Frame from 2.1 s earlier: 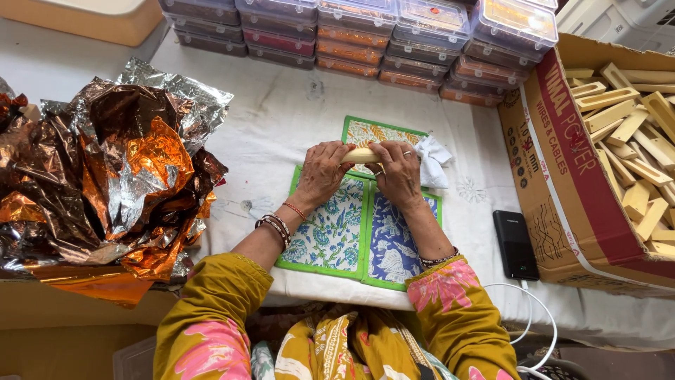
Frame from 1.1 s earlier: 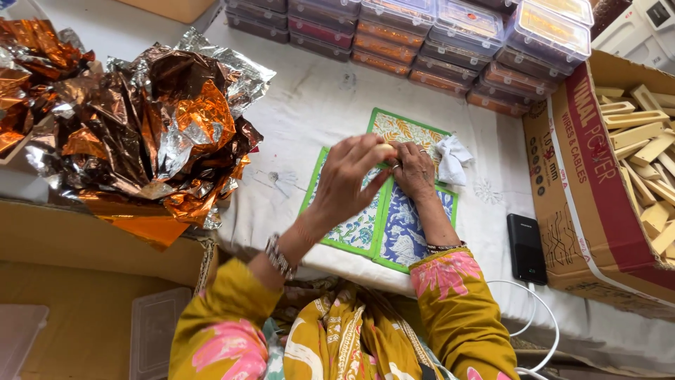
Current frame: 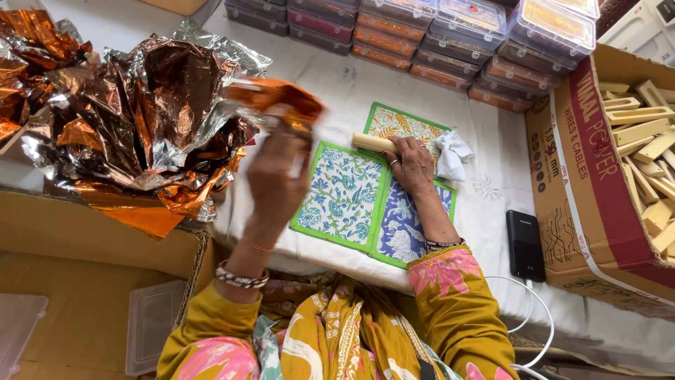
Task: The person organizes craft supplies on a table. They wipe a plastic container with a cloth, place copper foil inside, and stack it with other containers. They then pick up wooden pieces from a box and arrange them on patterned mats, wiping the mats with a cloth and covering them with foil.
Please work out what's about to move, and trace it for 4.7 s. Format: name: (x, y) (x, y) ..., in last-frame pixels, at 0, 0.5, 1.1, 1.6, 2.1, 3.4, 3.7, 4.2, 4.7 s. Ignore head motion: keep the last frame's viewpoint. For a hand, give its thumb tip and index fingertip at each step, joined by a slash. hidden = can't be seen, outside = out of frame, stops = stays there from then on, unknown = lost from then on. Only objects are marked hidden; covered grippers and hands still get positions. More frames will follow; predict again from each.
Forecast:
pale wooden piece: (379, 145) (384, 145) (420, 133) (428, 131) (428, 133) (438, 139) (451, 119) (410, 128) (422, 138)
copper and silver foil sheet: (276, 102) (347, 116) (360, 110) (379, 123) (377, 117) (396, 130) (391, 121) (386, 128) (384, 141)
left hand: (307, 147)/(302, 145) (376, 127)/(372, 124) (377, 129)/(380, 127) (396, 156)/(373, 155) (371, 136)/(367, 132) (379, 145)/(378, 141) (376, 147)/(373, 142) (384, 175)/(383, 171) (392, 159)/(377, 162)
right hand: (385, 154)/(391, 137) (386, 154)/(393, 138) (421, 147)/(432, 138) (430, 146)/(444, 138) (430, 147)/(444, 138) (433, 146)/(446, 139) (447, 136)/(459, 133) (418, 141)/(430, 126) (424, 153)/(438, 141)

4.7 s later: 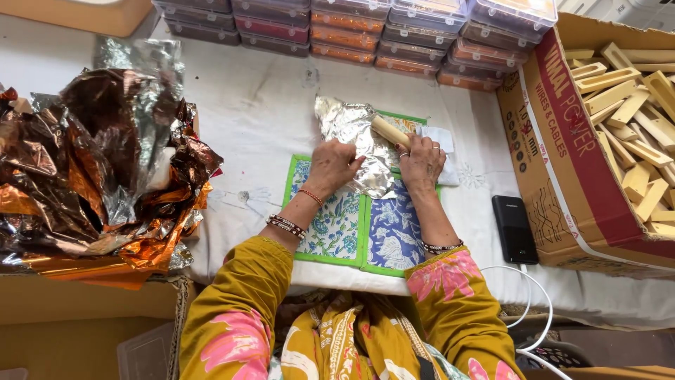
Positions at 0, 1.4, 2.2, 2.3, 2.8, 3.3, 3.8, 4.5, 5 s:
pale wooden piece: (393, 133) (386, 118) (386, 130) (388, 128) (356, 157) (359, 154) (355, 152) (361, 153) (354, 149)
copper and silver foil sheet: (355, 142) (360, 142) (358, 129) (356, 128) (354, 125) stops
left hand: (367, 160)/(352, 165) (357, 152)/(348, 130) (367, 168)/(358, 143) (361, 156)/(351, 136) (335, 127)/(330, 116) (352, 179)/(360, 161) (357, 182)/(357, 166) (358, 160)/(354, 155) (337, 149)/(338, 142)
right hand: (398, 148)/(410, 134) (390, 137)/(402, 124) (392, 144)/(402, 132) (391, 141)/(401, 130) (358, 165)/(360, 148) (363, 164)/(364, 148) (365, 160)/(361, 145) (359, 174)/(361, 144) (375, 163)/(367, 143)

